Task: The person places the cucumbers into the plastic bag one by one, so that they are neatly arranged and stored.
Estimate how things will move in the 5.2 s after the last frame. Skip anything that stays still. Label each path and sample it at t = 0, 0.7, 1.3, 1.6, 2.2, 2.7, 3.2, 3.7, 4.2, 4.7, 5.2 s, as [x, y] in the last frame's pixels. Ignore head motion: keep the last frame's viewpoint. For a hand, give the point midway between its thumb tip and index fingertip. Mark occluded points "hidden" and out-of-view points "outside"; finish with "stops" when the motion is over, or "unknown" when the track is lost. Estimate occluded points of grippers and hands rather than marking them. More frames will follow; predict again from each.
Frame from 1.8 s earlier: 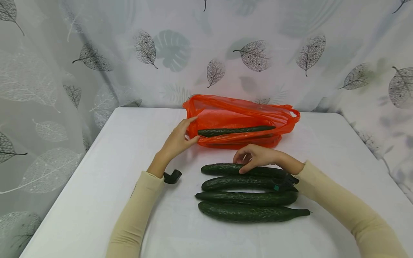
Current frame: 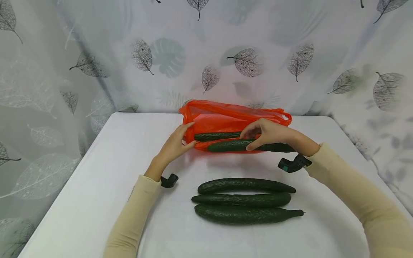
short dark green cucumber: [250, 146] [247, 132] [240, 125] [236, 124] [232, 123] [230, 125] [227, 126] [226, 126] stops
right hand: [245, 144] [242, 130] [236, 124] [233, 123] [227, 122] [225, 124] [221, 124] [219, 124] stops

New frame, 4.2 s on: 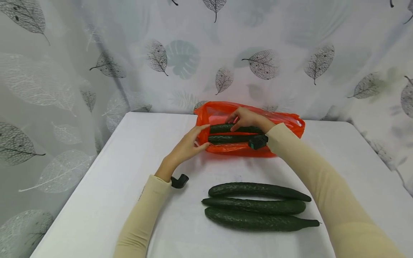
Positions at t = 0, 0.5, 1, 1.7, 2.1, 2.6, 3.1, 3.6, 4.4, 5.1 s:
right hand: [230, 126] [228, 127] [228, 128] [229, 129] [230, 130] [231, 127] [233, 128] [236, 137] [237, 158] [241, 178]

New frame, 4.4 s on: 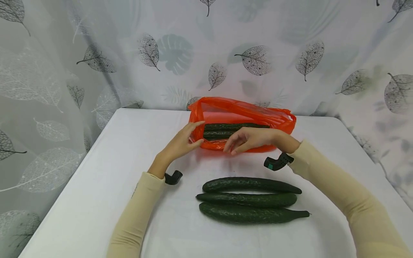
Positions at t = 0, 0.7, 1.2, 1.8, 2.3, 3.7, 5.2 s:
curved dark green cucumber: [252, 183] [252, 183] [252, 183] [251, 184] [251, 184] [251, 173] [254, 140]
right hand: [231, 154] [234, 173] [235, 181] [235, 185] [234, 185] [234, 176] [242, 141]

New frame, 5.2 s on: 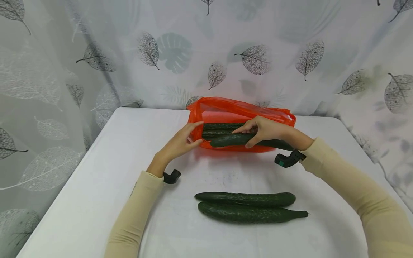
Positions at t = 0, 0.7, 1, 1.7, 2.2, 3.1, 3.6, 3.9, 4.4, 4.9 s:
curved dark green cucumber: [254, 140] [248, 128] [245, 124] [241, 122] [238, 122] [234, 124] [235, 125] stops
right hand: [241, 140] [242, 127] [239, 123] [232, 120] [227, 121] [226, 123] [223, 123] [224, 123] [226, 121] [227, 120]

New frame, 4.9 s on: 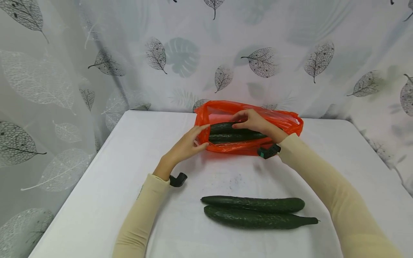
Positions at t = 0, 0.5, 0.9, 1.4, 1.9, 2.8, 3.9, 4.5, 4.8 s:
slender tapered green cucumber: [253, 204] [253, 204] [253, 204] [253, 204] [253, 204] [253, 204] [253, 203] [255, 196] [259, 189]
right hand: [233, 123] [230, 131] [231, 140] [234, 152] [239, 166] [246, 195] [249, 204] [252, 198] [256, 190]

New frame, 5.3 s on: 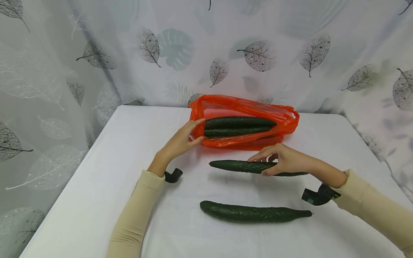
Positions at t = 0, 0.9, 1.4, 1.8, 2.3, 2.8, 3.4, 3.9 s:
slender tapered green cucumber: [259, 168] [260, 144] [254, 137] [248, 135] [242, 132] [237, 130] [236, 132] [235, 133]
right hand: [257, 169] [257, 143] [252, 137] [246, 134] [238, 131] [231, 129] [229, 130] [232, 132]

